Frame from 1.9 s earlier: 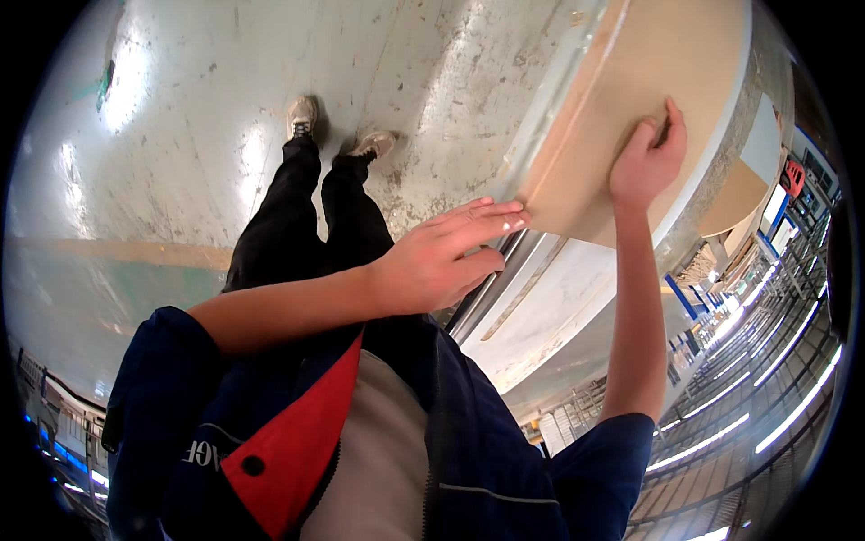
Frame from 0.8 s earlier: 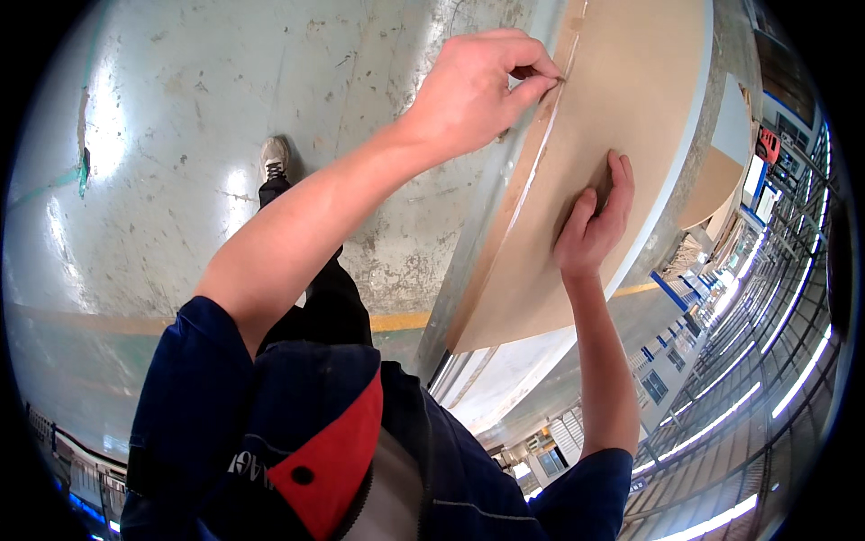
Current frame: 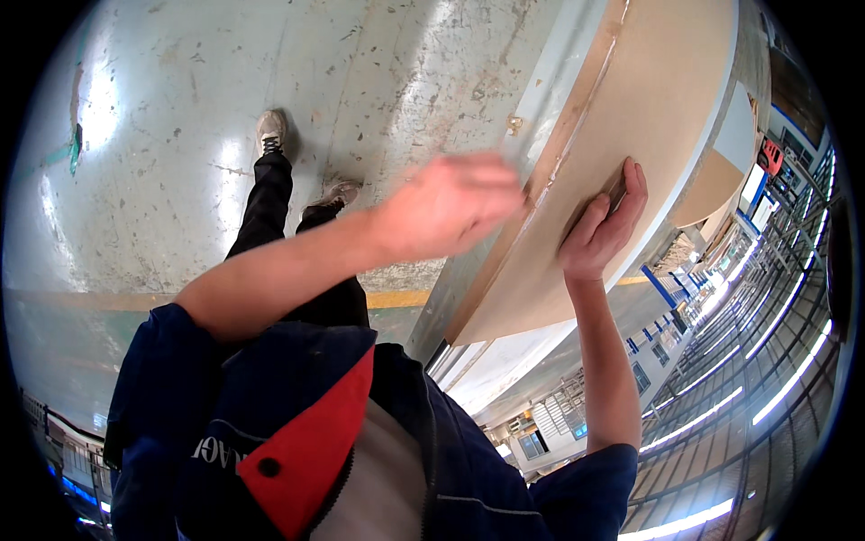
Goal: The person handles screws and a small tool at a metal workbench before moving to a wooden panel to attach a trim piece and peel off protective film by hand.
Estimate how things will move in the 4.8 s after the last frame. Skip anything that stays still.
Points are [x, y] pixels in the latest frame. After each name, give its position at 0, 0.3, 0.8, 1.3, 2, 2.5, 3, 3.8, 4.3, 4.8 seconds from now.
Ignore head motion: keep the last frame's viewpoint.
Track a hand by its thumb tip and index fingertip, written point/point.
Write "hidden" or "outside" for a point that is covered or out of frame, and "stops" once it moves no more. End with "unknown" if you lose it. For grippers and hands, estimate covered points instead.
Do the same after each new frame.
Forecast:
small dark scraper blade: [526, 200] [571, 129] [550, 154] [495, 253] [541, 170] [495, 260] [455, 330] [534, 211] [562, 174] [509, 240]
left hand: [507, 211]/[515, 206] [541, 148]/[549, 143] [528, 169]/[534, 162] [484, 251]/[493, 248] [516, 193]/[526, 185] [475, 266]/[488, 263] [442, 316]/[462, 311] [500, 231]/[512, 223] [529, 197]/[542, 188] [486, 258]/[500, 248]

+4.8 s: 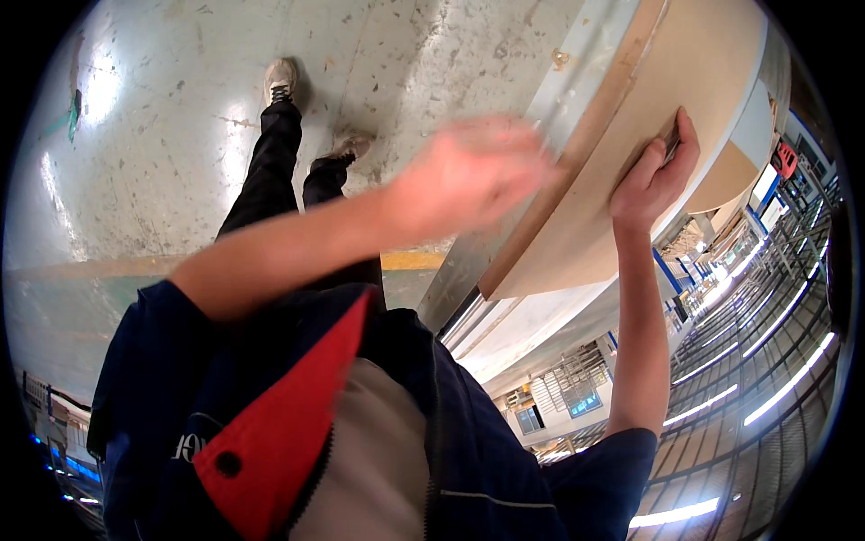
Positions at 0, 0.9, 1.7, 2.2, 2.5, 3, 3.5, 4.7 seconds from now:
small dark scraper blade: [558, 170] [613, 114] hidden hidden hidden [535, 180] [488, 216] hidden
left hand: [531, 190]/[549, 179] [581, 127]/[594, 122] [539, 305]/[546, 304] [696, 131]/[699, 123] [581, 260]/[594, 266] [530, 195]/[528, 186] [496, 217]/[492, 212] unknown
right hand: [659, 141]/[679, 112] [659, 135]/[678, 106] [655, 135]/[673, 108] [658, 144]/[679, 116] [662, 134]/[679, 113] [669, 137]/[682, 111] [669, 136]/[685, 112] [672, 76]/[713, 62]

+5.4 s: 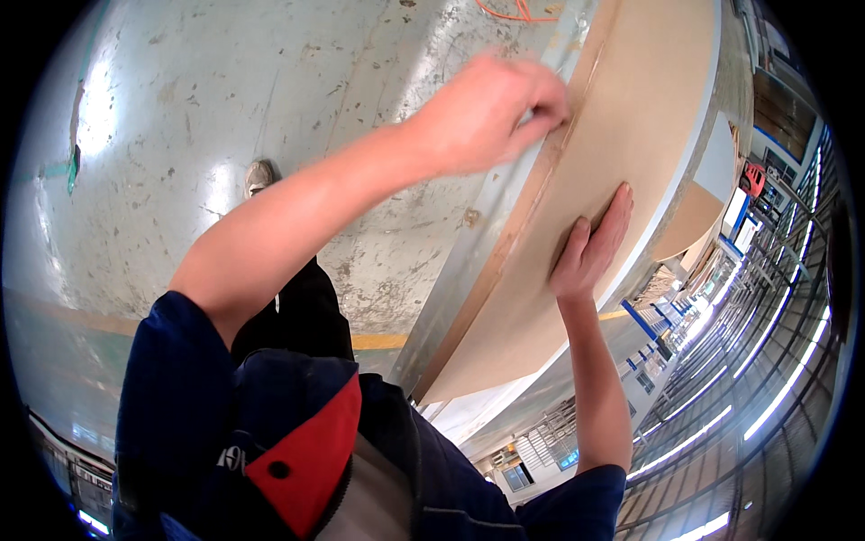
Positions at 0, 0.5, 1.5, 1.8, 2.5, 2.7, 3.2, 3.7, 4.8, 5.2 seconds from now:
small dark scraper blade: [565, 120] [575, 114] [567, 148] [477, 297] [532, 176] [537, 192] [546, 190] [548, 189] [556, 178] [425, 395]
left hand: [548, 124]/[548, 120] [559, 117]/[563, 113] [547, 156]/[544, 144] [471, 288]/[479, 286] [512, 200]/[516, 194] [512, 218]/[518, 209] [521, 212]/[526, 206] [523, 203]/[526, 196] [532, 193]/[532, 186] [417, 387]/[429, 383]

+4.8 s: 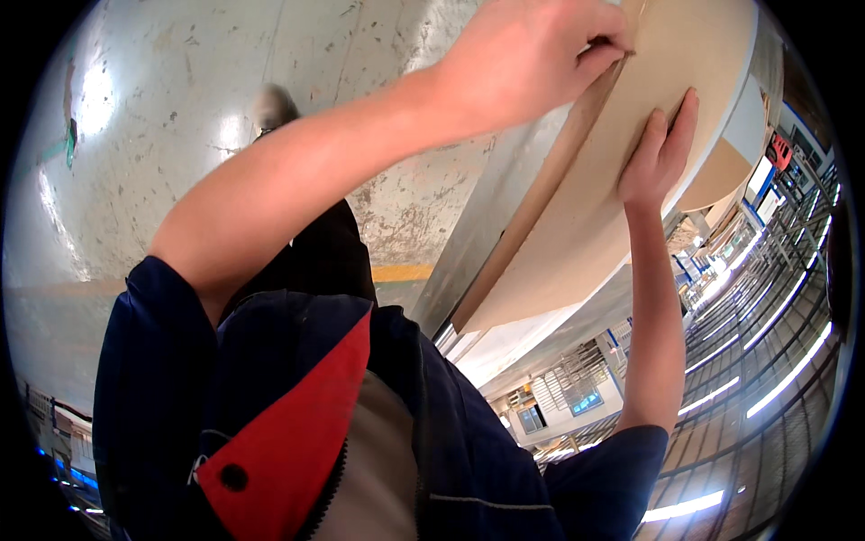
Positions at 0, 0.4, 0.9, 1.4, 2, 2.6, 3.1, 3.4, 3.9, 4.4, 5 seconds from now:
small dark scraper blade: [629, 53] [462, 322] [489, 284] [519, 255] [198, 115] [106, 228] [122, 205] [92, 127] outside [413, 38] hidden
left hand: [600, 67]/[600, 59] [453, 312]/[467, 307] [467, 290]/[483, 289] [504, 260]/[511, 254] [194, 130]/[187, 125] [107, 224]/[107, 224] [122, 205]/[121, 205] [91, 124]/[91, 122] outside [398, 38]/[399, 30] unknown
right hand: [656, 110]/[688, 91] [658, 112]/[688, 94] [659, 108]/[689, 91] [661, 106]/[688, 90] [518, 165]/[590, 129] [453, 265]/[509, 240] [488, 210]/[530, 167] [546, 98]/[602, 49] [440, 273]/[494, 235] [566, 104]/[652, 86] [689, 7]/[725, 6]

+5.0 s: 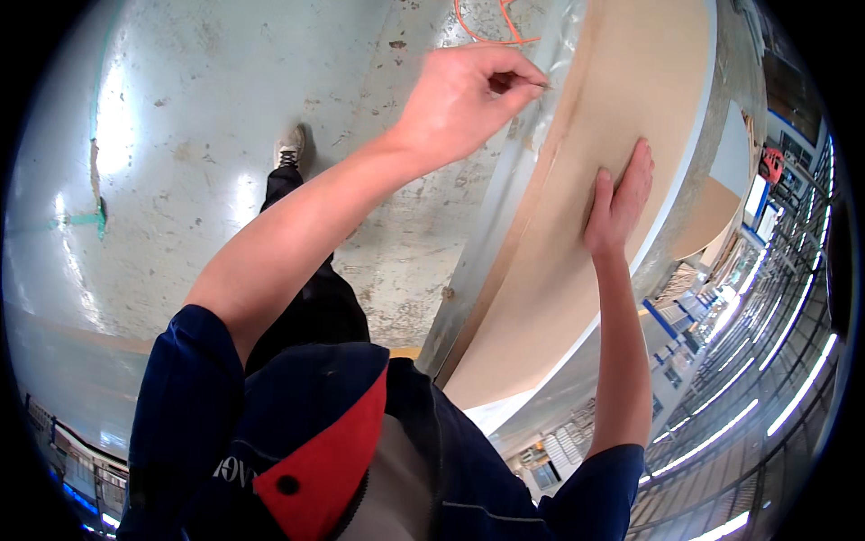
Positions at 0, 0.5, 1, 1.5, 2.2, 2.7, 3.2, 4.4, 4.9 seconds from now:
small dark scraper blade: [545, 87] [590, 55] [588, 58] [595, 58] [535, 194] [532, 199] [526, 214] [566, 140] [513, 176]
left hand: [532, 90]/[535, 81] [578, 59]/[581, 52] [573, 62]/[579, 58] [575, 64]/[580, 61] [525, 195]/[523, 187] [524, 198]/[530, 190] [514, 211]/[524, 209] [543, 159]/[551, 150] [498, 183]/[509, 176]

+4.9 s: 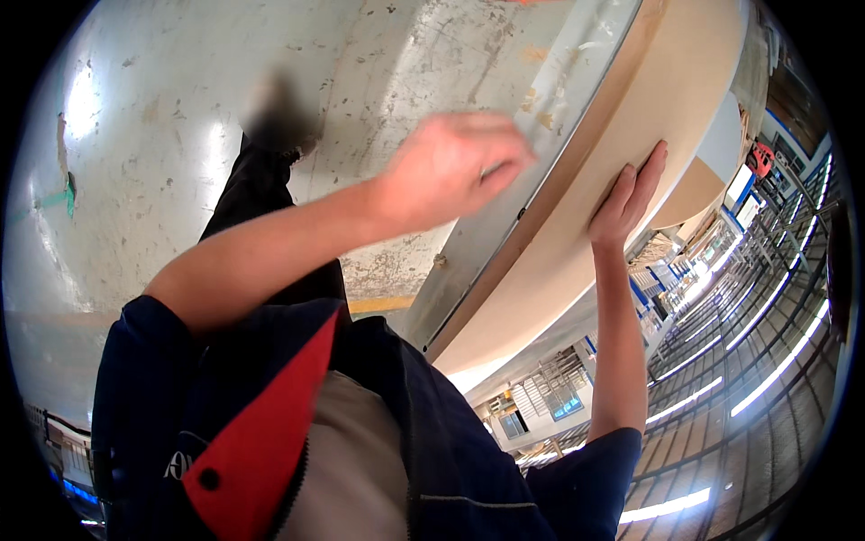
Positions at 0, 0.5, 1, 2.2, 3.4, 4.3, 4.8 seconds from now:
small dark scraper blade: [531, 161] [486, 262] [476, 278] [465, 283] [545, 190] [442, 333] [431, 326]
left hand: [514, 166]/[527, 161] [466, 273]/[475, 269] [456, 287]/[464, 287] [444, 285]/[457, 283] [510, 204]/[525, 195] [424, 342]/[437, 338] [415, 330]/[426, 332]
right hand: [626, 169]/[659, 146] [622, 161]/[656, 142] [623, 161]/[655, 141] [630, 155]/[661, 137] [630, 153]/[658, 135] [631, 153]/[661, 135] [618, 148]/[653, 136]

